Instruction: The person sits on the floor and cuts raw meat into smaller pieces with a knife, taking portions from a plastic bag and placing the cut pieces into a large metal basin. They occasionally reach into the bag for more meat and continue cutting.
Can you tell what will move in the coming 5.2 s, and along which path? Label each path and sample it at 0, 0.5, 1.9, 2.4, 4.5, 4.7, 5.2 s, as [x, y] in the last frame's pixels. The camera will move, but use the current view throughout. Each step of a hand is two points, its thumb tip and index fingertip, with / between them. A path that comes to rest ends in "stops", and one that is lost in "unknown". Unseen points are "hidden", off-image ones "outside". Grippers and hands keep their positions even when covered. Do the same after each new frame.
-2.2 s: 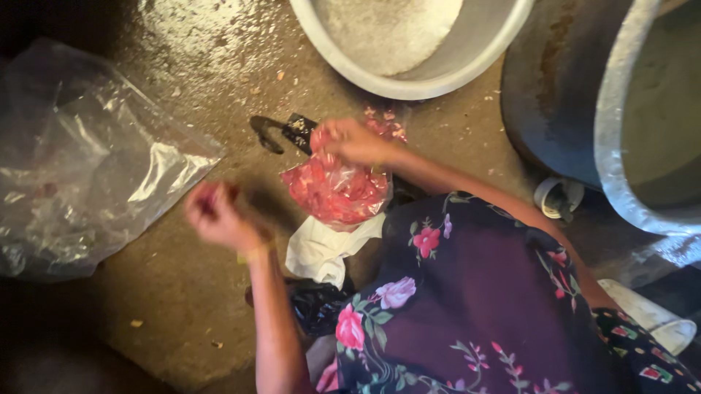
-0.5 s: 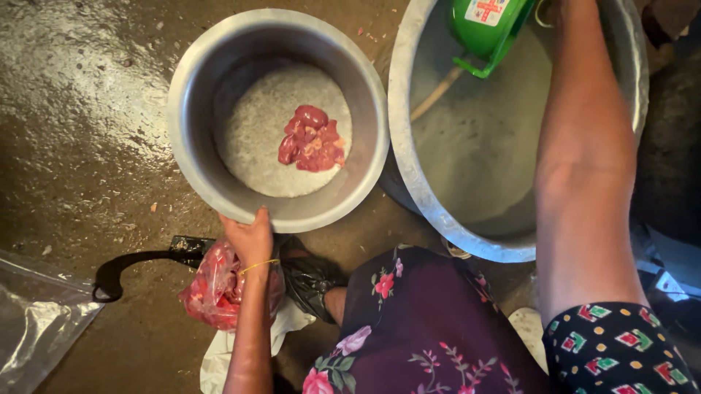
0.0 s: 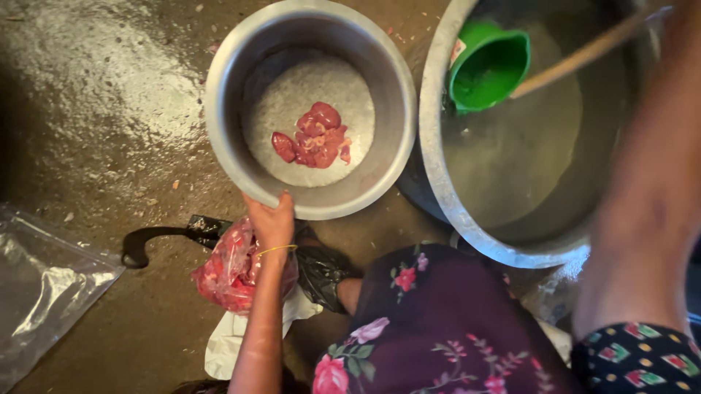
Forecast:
round aluminium basin: [310, 109] [312, 110] [314, 111] [311, 111] [320, 132] stops
tan rubber hose: hidden [560, 76] [476, 159] [456, 148] hidden [257, 125] [257, 125]
small clear plastic bag of raw meat: [235, 269] [235, 269] [235, 269] [235, 269] [246, 260] stops
left hand: [285, 191]/[258, 175] [289, 188]/[258, 170] [291, 186]/[256, 168] [285, 180]/[253, 162] [285, 282]/[273, 260] [278, 295]/[269, 274] [270, 283]/[237, 258]

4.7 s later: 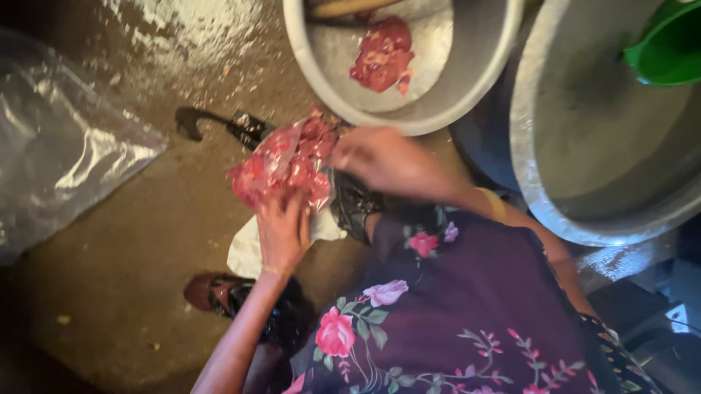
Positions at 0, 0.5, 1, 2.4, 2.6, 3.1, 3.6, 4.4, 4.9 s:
small clear plastic bag of raw meat: [285, 166] [282, 170] [286, 170] [284, 188] stops
dark red piece of raw meat: hidden hidden hidden [258, 158] [255, 164] [241, 145] [217, 122] [213, 121] [190, 128]
left hand: [304, 210]/[301, 188] [297, 198]/[271, 164] [299, 198]/[275, 165] [256, 167]/[248, 151] [262, 166]/[255, 149] [246, 150]/[237, 140] [219, 121]/[209, 110] [216, 111]/[205, 104] [189, 125]/[179, 117]
right hand: [354, 156]/[349, 151] [311, 171]/[299, 156] [318, 137]/[305, 108] [269, 153]/[259, 143] [268, 167]/[251, 152] [264, 139]/[255, 124] [237, 113]/[225, 101] [225, 97]/[221, 95] [239, 77]/[231, 75]

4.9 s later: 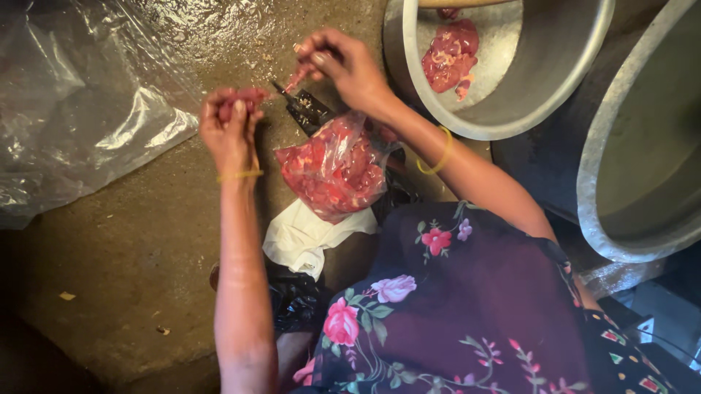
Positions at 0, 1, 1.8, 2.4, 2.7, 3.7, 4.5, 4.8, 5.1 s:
dark red piece of raw meat: [241, 102] [290, 156] [298, 158] [307, 145] [293, 132] [277, 99] [326, 171] [391, 138] [504, 47]
left hand: [241, 98]/[231, 87] [306, 153]/[299, 138] [304, 162]/[305, 139] [323, 150]/[308, 131] [296, 132]/[285, 117] [265, 94]/[256, 90] [326, 177]/[320, 168] [341, 178]/[341, 170] [345, 158]/[341, 134]
right hand: [310, 55]/[301, 52] [318, 144]/[309, 137] [390, 123]/[380, 123] [326, 148]/[316, 135] [311, 139]/[305, 122] [295, 95]/[283, 83] [335, 144]/[317, 153] [380, 141]/[375, 142] [440, 108]/[427, 95]

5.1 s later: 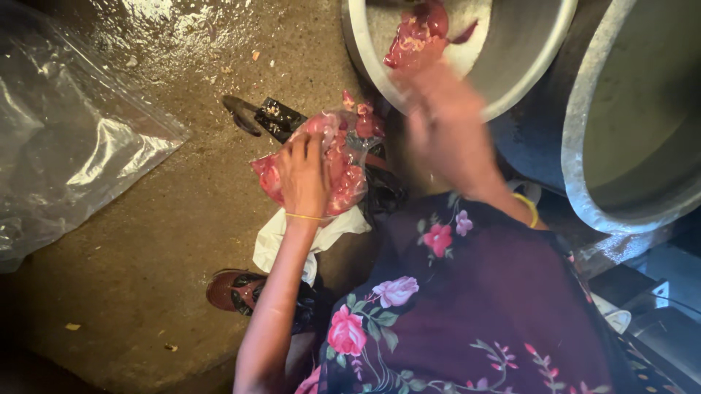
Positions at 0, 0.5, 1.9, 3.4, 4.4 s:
small clear plastic bag of raw meat: [323, 164] [318, 178] [327, 167] [317, 164] [317, 178]
left hand: [325, 161]/[317, 138] [292, 206]/[295, 194] [304, 181]/[306, 164] [331, 184]/[328, 162] [306, 169]/[314, 163]
right hand: [408, 104]/[392, 93] [365, 122]/[344, 99] [360, 118]/[357, 97] [359, 118]/[351, 105] [337, 113]/[332, 105]

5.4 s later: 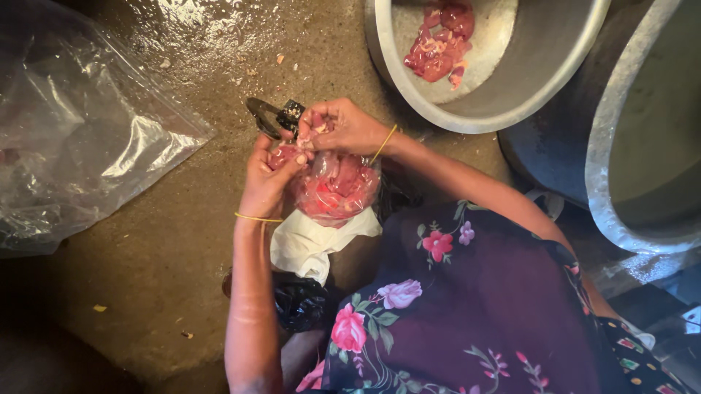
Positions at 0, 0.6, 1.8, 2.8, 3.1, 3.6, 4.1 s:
small piece of raw meat: [290, 151] [242, 140] [249, 119] [306, 126] [297, 135] [289, 135] [282, 133]
left hand: [302, 157]/[289, 138] [263, 136]/[248, 129] [257, 109]/[248, 100] [301, 145]/[296, 131] [296, 131]/[291, 123] [290, 131]/[284, 122] [284, 129]/[278, 126]
right hand: [308, 146]/[312, 139] [286, 108]/[279, 98] [271, 102]/[261, 89] [316, 121]/[310, 111] [309, 126]/[304, 118] [304, 123]/[299, 115] [297, 124]/[290, 110]

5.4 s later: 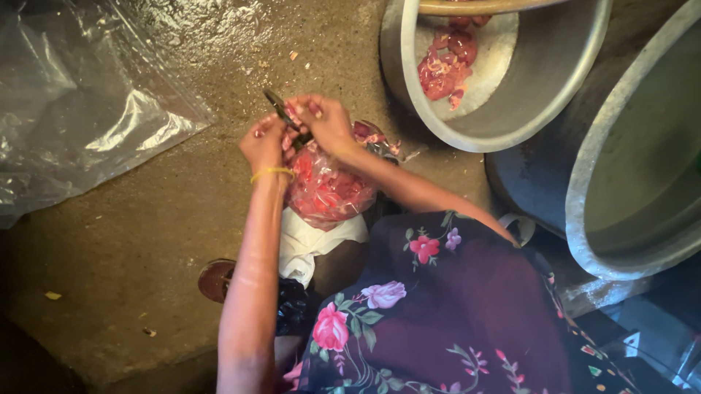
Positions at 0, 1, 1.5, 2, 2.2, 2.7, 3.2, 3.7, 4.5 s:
small piece of raw meat: [287, 126] [290, 132] [281, 131] [276, 123] [274, 124] [268, 115] [277, 116] [301, 156] [283, 137]
left hand: [283, 114]/[279, 110] [298, 136]/[293, 125] [283, 132]/[277, 120] [275, 125]/[272, 119] [274, 126]/[271, 121] [265, 111]/[262, 107] [277, 108]/[277, 106] [305, 151]/[307, 144] [289, 138]/[275, 120]
right hand: [289, 108]/[282, 99] [314, 125]/[299, 106] [299, 125]/[292, 107] [297, 118]/[286, 102] [297, 117]/[285, 105] [289, 104]/[276, 93] [277, 97]/[271, 91] [347, 122]/[341, 114] [301, 128]/[292, 115]

